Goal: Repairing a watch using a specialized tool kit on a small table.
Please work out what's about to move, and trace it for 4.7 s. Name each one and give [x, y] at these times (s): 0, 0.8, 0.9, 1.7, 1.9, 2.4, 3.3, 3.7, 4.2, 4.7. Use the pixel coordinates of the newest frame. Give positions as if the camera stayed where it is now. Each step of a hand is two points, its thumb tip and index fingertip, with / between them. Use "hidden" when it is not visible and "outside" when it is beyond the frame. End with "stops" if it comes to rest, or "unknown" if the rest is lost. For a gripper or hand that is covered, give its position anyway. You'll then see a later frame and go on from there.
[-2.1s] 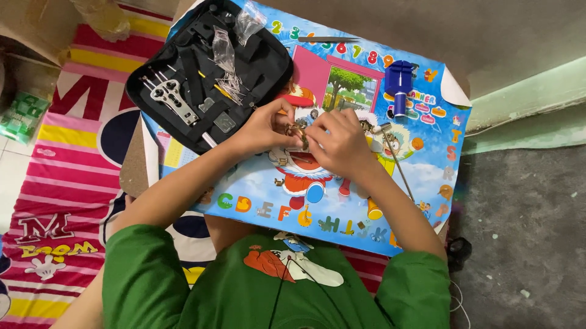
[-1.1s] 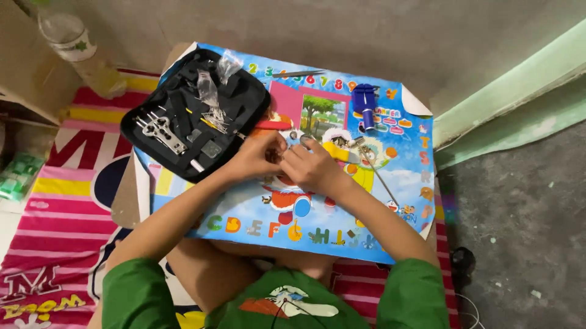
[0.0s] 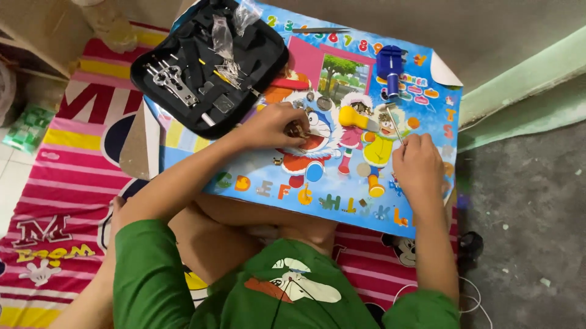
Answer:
small watchmaker's hammer: [402, 142] [345, 155] [346, 153] [337, 148] [343, 148] [357, 150] [337, 152] [337, 158] [345, 156] [337, 160]
left hand: [302, 144]/[303, 130] [300, 143]/[301, 124] [300, 143]/[301, 123] [302, 139]/[304, 124] [299, 142]/[305, 116] [301, 139]/[303, 122] [300, 141]/[303, 124] [302, 142]/[301, 121] [294, 144]/[298, 130] [296, 143]/[299, 133]
right hand: [404, 149]/[407, 147] [347, 157]/[347, 152] [350, 158]/[350, 152] [347, 150]/[336, 141] [352, 153]/[341, 142] [358, 149]/[352, 142] [345, 154]/[337, 148] [340, 158]/[338, 151] [349, 163]/[350, 160] [344, 165]/[344, 164]

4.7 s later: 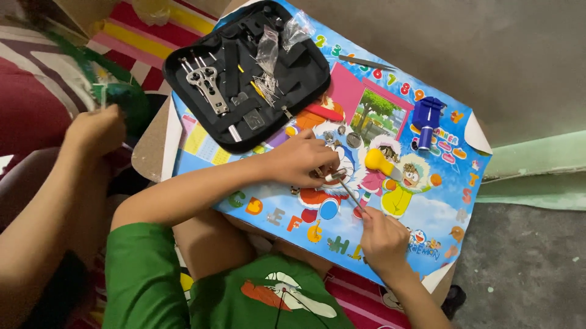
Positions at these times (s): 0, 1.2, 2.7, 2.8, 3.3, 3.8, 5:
small watchmaker's hammer: [355, 200] [354, 197] [355, 198] [356, 200] [359, 195] [364, 197] [362, 188]

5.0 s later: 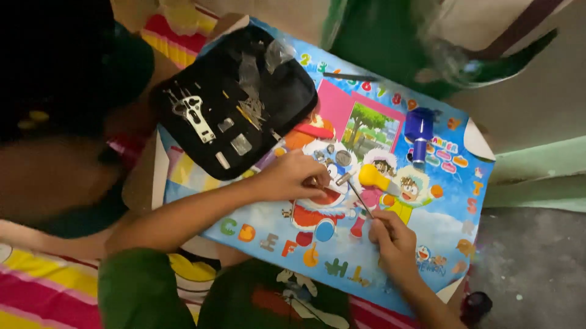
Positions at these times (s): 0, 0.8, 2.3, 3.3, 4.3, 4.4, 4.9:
small watchmaker's hammer: [363, 204] [367, 186] [364, 204] [361, 199] [352, 205] [358, 201] [351, 205]
left hand: [321, 194]/[320, 185] [327, 190]/[323, 177] [320, 191]/[324, 178] [321, 189]/[316, 178] [318, 187]/[339, 156] stops
right hand: [375, 223]/[368, 217] [381, 204]/[376, 198] [380, 219]/[367, 212] [378, 211]/[370, 206] [363, 211]/[355, 210] [369, 209]/[360, 210] [361, 213]/[356, 213]

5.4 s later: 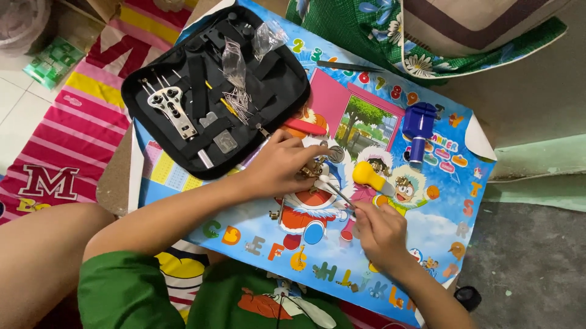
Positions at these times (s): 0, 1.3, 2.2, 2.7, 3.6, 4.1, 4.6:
left hand: [310, 178]/[331, 150] [310, 177]/[324, 152] [311, 177]/[320, 157] [309, 180]/[319, 159] [310, 181]/[316, 148] [309, 178]/[315, 151] [302, 177]/[312, 151]
right hand: [358, 209]/[351, 208] [359, 203]/[355, 203] [359, 201]/[353, 204] [354, 206]/[351, 213] [357, 204]/[359, 194] [359, 205]/[361, 193] [358, 207]/[362, 198]

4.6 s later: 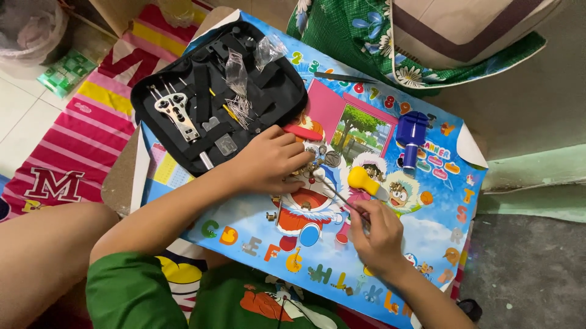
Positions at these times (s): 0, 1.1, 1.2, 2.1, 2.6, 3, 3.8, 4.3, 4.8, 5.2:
gold metal wristwatch: [305, 171] [300, 165] [303, 165] [337, 194] [335, 200] [335, 208] [331, 219] [312, 191] [296, 150] [281, 137]
small watchmaker's hammer: [341, 197] [343, 211] [342, 211] [346, 221] [342, 217] hidden hidden hidden [316, 214] [316, 214]
left hand: [298, 182]/[308, 157] [309, 173]/[311, 169] [311, 171]/[314, 164] [308, 222]/[330, 211] [310, 230]/[324, 217] [312, 246]/[339, 249] [312, 221]/[322, 208] [305, 198]/[318, 183] [296, 159]/[297, 158] [286, 135]/[287, 142]
right hand: [352, 213]/[356, 204] [348, 205]/[351, 201] [348, 205]/[350, 202] [334, 226]/[342, 207] [337, 221]/[344, 203] [346, 217]/[343, 208] [337, 222]/[334, 226] [315, 202]/[311, 191] [301, 157]/[301, 141] [293, 165]/[300, 161]

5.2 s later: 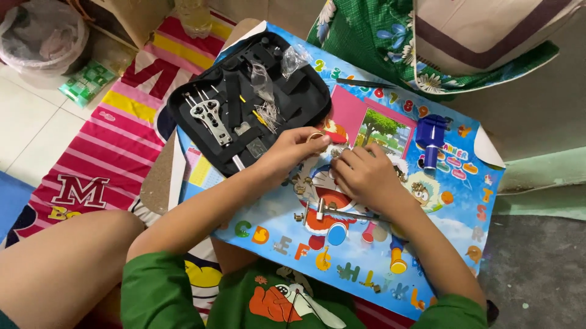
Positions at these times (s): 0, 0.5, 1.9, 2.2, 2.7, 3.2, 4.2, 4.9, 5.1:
gold metal wristwatch: [321, 142] [321, 141] [330, 161] [329, 159] [328, 159] [329, 160] [323, 161] [324, 167] [324, 168]
left hand: [328, 140]/[327, 146] [327, 143]/[325, 146] [333, 166]/[325, 173] [332, 167]/[325, 171] [337, 168]/[331, 171] [337, 170]/[334, 172] [330, 171]/[330, 172] stops
right hand: [332, 168]/[338, 164] [334, 169]/[339, 166] [349, 168]/[347, 174] [350, 169]/[346, 173] [344, 168]/[339, 171] [345, 166]/[340, 170] [343, 163]/[340, 168] [342, 166]/[339, 169] [339, 169]/[337, 171]

